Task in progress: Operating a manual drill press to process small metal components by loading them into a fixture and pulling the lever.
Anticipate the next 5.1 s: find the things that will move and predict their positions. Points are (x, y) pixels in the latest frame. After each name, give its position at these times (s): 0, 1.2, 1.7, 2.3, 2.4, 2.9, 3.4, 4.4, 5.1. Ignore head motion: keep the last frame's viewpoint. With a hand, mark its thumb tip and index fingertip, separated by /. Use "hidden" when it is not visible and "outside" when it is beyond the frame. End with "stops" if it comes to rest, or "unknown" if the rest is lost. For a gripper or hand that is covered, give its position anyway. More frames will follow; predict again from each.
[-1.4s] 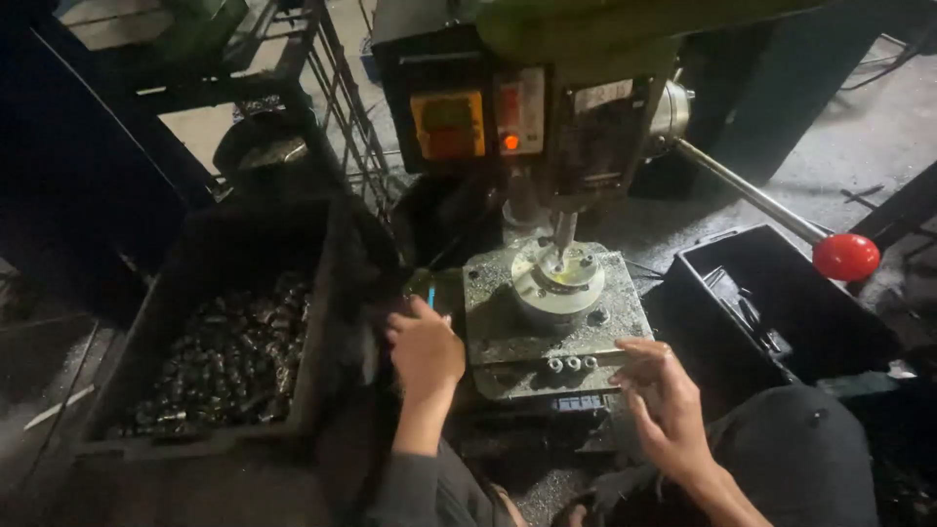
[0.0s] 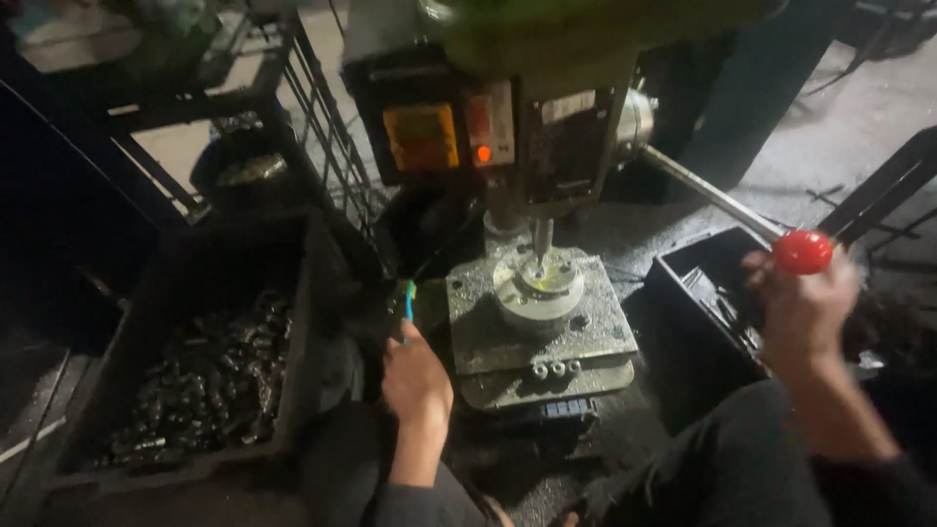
blue toothbrush: (408, 315) (522, 309) (412, 304) (416, 313) (418, 310) (417, 331) stops
drill press lever with red knob: (717, 201) (723, 185) (716, 198) (662, 208) stops
small metal component: hidden hidden hidden hidden hidden hidden hidden (249, 345) (481, 389)
left hand: (413, 348)/(405, 325) (514, 339)/(516, 304) (411, 351)/(404, 314) (420, 349)/(400, 318) (424, 347)/(401, 313) (357, 327)/(339, 303) (224, 387)/(208, 391) (247, 339)/(241, 319) (478, 387)/(484, 366)
right hand: (776, 263)/(776, 252) (752, 284)/(770, 241) (706, 294)/(748, 249) (596, 369)/(580, 321) (594, 370)/(574, 326) (602, 363)/(564, 356) (593, 374)/(573, 377) (590, 379)/(571, 378) (587, 381)/(569, 379)

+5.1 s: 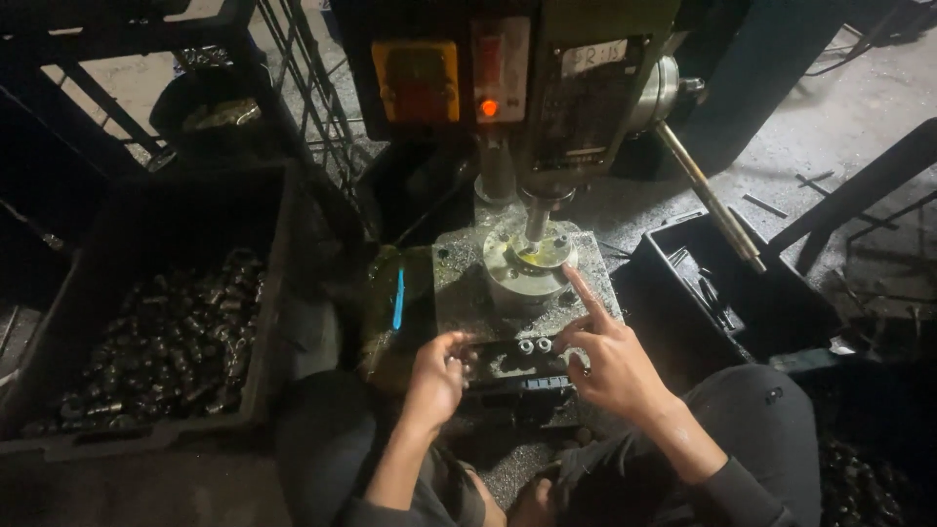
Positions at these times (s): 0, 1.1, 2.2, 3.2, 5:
small metal component: (531, 249) (531, 249) (531, 249) (520, 251) (726, 402)
small metal component: (463, 360) (444, 345) (446, 347) hidden hidden
left hand: (460, 359)/(468, 337) (440, 353)/(462, 319) (454, 349)/(464, 322) (498, 264)/(518, 253) (750, 422)/(747, 378)
right hand: (574, 359)/(556, 357) (568, 344)/(565, 296) (553, 260)/(561, 220) (590, 322)/(579, 298) unknown

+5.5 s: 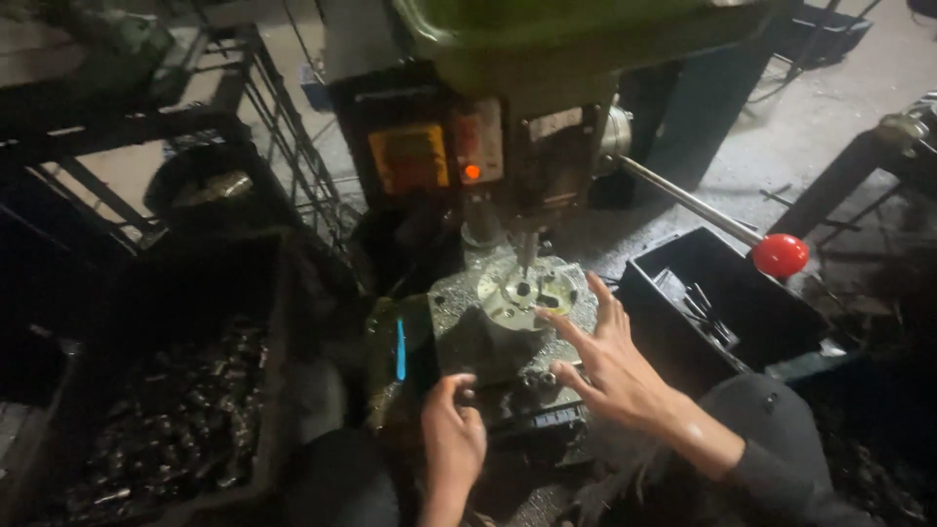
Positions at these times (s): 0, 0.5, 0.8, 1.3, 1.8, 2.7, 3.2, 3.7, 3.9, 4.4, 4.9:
small metal component: (466, 395) (475, 401) (480, 402) (490, 404) (488, 403) (487, 402) (456, 385) (493, 280) (512, 288) (529, 289) (523, 289)
left hand: (462, 417)/(472, 380) (474, 418)/(484, 389) (479, 418)/(488, 394) (480, 421)/(494, 406) (480, 419)/(490, 400) (482, 415)/(493, 397) (455, 395)/(454, 365) (505, 285)/(490, 257) (514, 287)/(506, 248) (530, 284)/(529, 259) (516, 287)/(516, 246)
right hand: (552, 368)/(536, 315) (551, 310)/(556, 264) (531, 339)/(513, 289) (532, 332)/(526, 291) (523, 342)/(515, 285) (537, 329)/(517, 283) (530, 307)/(522, 303) (603, 365)/(616, 339) (625, 394)/(626, 370) (619, 387)/(618, 371) (612, 369)/(609, 354)

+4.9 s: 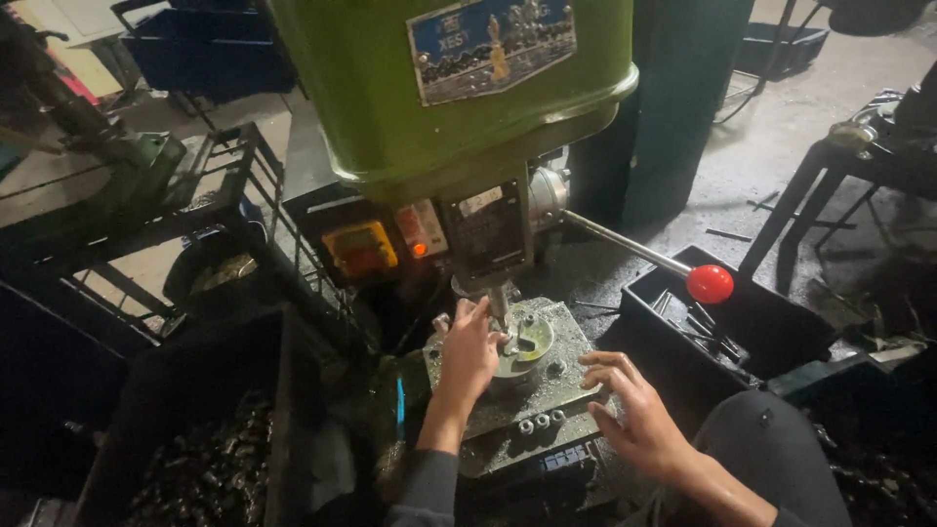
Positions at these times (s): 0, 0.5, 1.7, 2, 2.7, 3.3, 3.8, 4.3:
blue toothbrush: (400, 401) (400, 401) (400, 401) (402, 398) (398, 388) (400, 383) (489, 358) (498, 368)
drill press lever with red knob: (634, 247) (634, 247) (634, 247) (634, 247) (634, 247) (634, 247) (600, 257) (533, 277)
left hand: (499, 333)/(493, 295) (498, 337)/(496, 318) (395, 432)/(378, 411) (408, 409)/(368, 404) (407, 431)/(394, 403) (411, 429)/(395, 397) (489, 395)/(488, 360) (500, 406)/(494, 369)
right hand: (591, 403)/(585, 390) (591, 414)/(582, 400) (558, 398)/(541, 367) (578, 408)/(565, 378) (615, 451)/(603, 416) (692, 279)/(693, 262) unknown

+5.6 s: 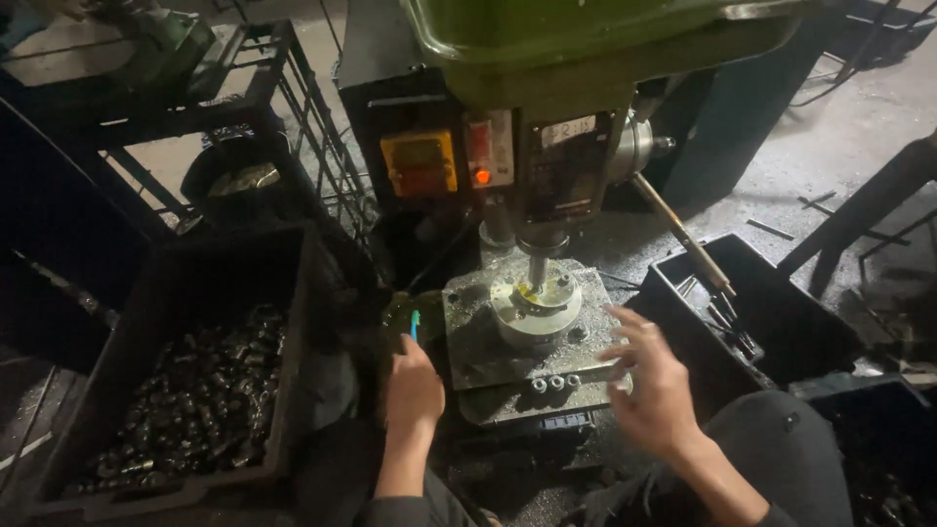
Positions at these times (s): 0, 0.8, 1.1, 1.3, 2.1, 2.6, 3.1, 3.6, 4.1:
small metal component: hidden hidden hidden hidden hidden hidden hidden (189, 382) (170, 389)
left hand: (419, 373)/(403, 336) (360, 345)/(340, 316) (204, 397)/(183, 399) (222, 417)/(210, 430) (220, 411)/(202, 405) (230, 432)/(199, 416) (217, 413)/(213, 421) (199, 398)/(187, 374) (181, 395)/(162, 378)
right hand: (618, 375)/(612, 335) (592, 384)/(573, 380) (588, 392)/(568, 387) (584, 397)/(571, 396) stops

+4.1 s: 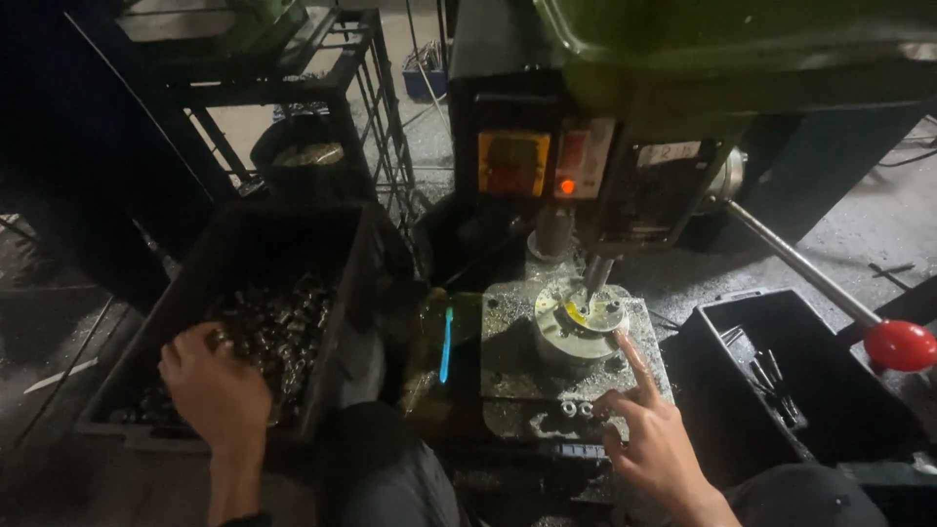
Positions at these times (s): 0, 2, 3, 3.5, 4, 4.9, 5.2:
small metal component: (220, 343) hidden hidden hidden hidden (533, 380) (563, 309)
left hand: (228, 350)/(215, 331) (544, 318)/(570, 282) (597, 323)/(581, 311) (579, 322)/(576, 313) outside (542, 384)/(545, 362) (584, 316)/(577, 288)
right hand: (611, 434)/(596, 427) (639, 390)/(625, 366) (606, 400)/(625, 371) (630, 403)/(637, 385) unknown

